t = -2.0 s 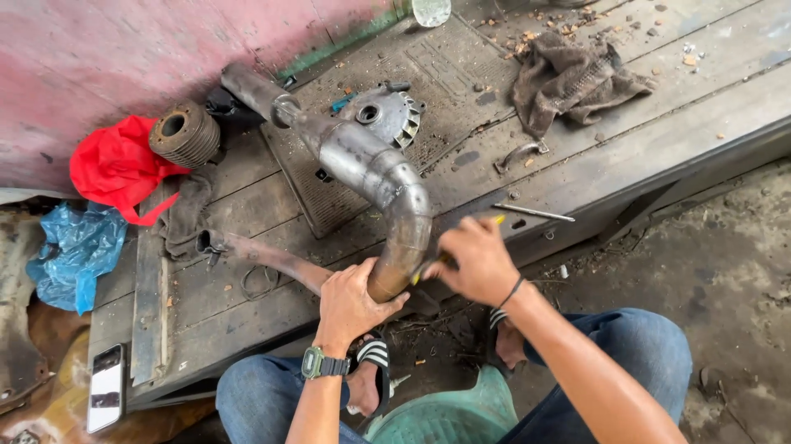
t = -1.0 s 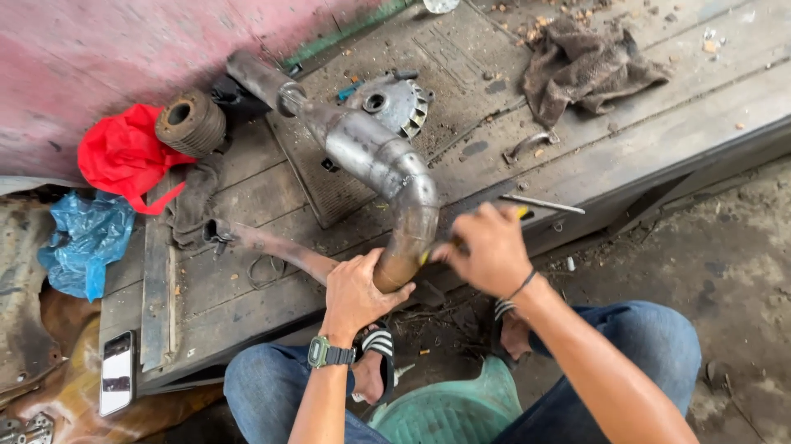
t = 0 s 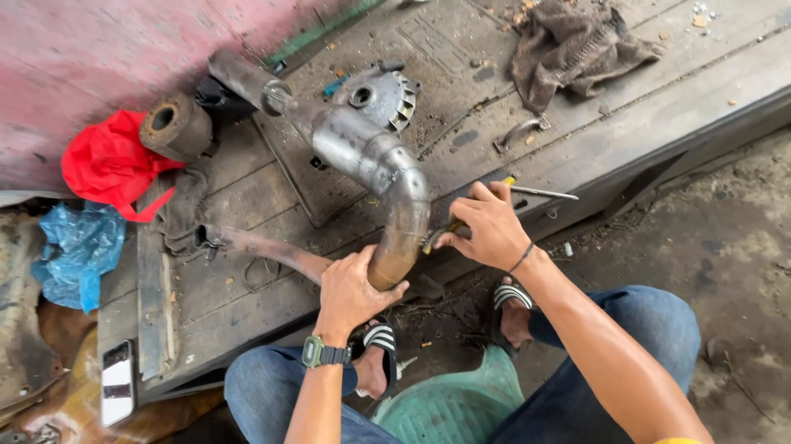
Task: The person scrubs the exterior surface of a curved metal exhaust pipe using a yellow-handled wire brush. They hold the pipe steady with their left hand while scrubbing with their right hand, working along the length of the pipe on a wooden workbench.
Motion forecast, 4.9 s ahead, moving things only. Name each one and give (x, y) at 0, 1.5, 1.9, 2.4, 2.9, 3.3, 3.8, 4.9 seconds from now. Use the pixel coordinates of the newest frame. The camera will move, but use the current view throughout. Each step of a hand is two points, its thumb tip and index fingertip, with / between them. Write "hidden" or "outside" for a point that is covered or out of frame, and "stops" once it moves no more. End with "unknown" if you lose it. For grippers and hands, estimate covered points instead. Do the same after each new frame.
yellow-handled wire brush: (466, 217) (464, 234) (464, 238) (454, 250) (449, 257) (465, 234) (462, 239) (465, 227)
right hand: (435, 243)/(462, 227) (426, 252)/(453, 243) (425, 257)/(450, 247) (424, 276)/(444, 260) (413, 281)/(437, 266) (426, 256)/(454, 243) (422, 263)/(452, 250) (429, 250)/(455, 235)

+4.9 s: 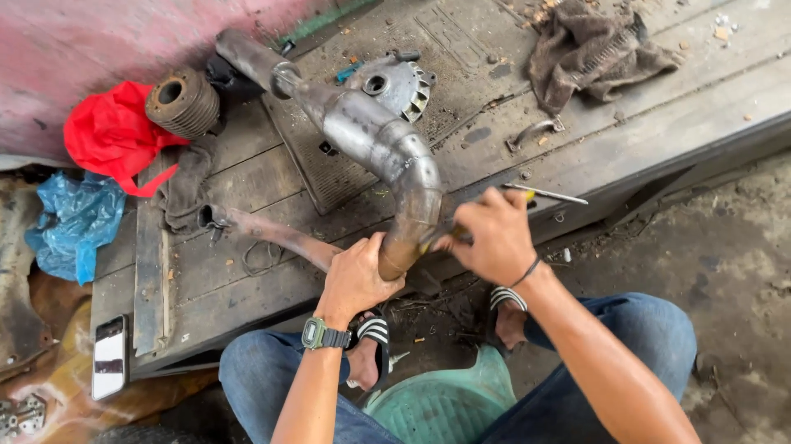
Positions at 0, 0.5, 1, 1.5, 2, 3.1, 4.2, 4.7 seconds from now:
yellow-handled wire brush: (475, 222) (472, 239) (467, 240) (448, 280) (435, 271) (460, 278) (448, 281) (451, 285)
right hand: (436, 243)/(463, 230) (423, 250)/(455, 245) (415, 243)/(449, 248) (419, 268)/(426, 259) (416, 255)/(424, 255) (426, 266)/(438, 266) (414, 267)/(422, 265) (419, 269)/(429, 269)

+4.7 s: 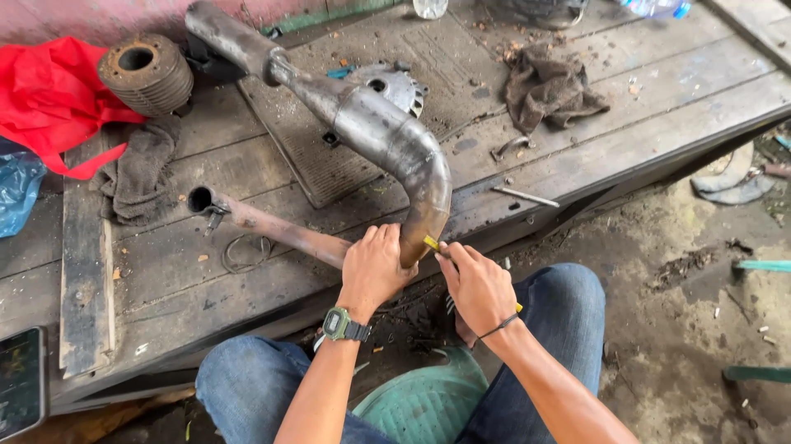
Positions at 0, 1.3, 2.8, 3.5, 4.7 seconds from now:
yellow-handled wire brush: (470, 273) (467, 261) (454, 265) (472, 255) (442, 262)
right hand: (441, 257)/(445, 259) (436, 247)/(443, 247) (421, 253)/(427, 250) (443, 242)/(449, 240) (436, 256)/(434, 260)

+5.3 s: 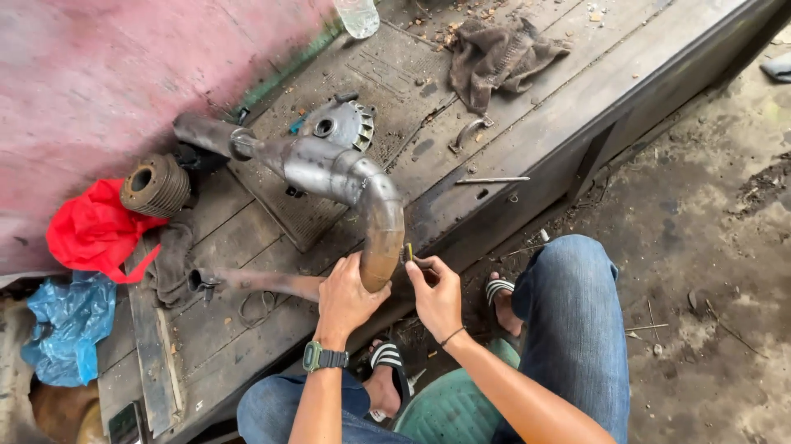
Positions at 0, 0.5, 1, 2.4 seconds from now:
yellow-handled wire brush: (417, 265) (417, 249) (419, 248) (484, 224)
left hand: (390, 289)/(369, 258) (389, 289)/(368, 259) (389, 288)/(367, 258) (403, 286)/(410, 257)
right hand: (410, 264)/(409, 272) (412, 247)/(410, 254) (412, 245)/(411, 251) (474, 226)/(476, 222)

